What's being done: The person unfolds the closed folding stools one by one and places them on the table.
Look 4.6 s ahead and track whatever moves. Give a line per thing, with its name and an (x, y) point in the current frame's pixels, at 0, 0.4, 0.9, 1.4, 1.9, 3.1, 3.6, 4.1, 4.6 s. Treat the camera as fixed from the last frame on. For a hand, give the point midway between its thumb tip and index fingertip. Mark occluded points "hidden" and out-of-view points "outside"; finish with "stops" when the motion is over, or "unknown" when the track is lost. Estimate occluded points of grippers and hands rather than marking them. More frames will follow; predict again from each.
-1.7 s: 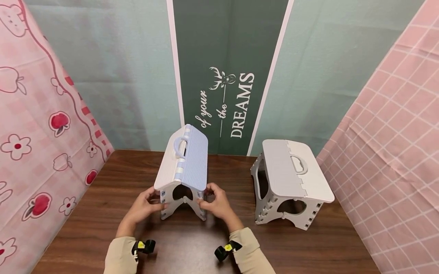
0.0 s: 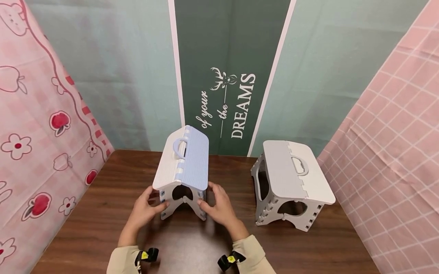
left hand: (167, 198) (164, 187) (166, 183) (174, 180) (176, 178) (177, 180) stops
right hand: (206, 194) (209, 186) (204, 180) (193, 178) (187, 176) stops

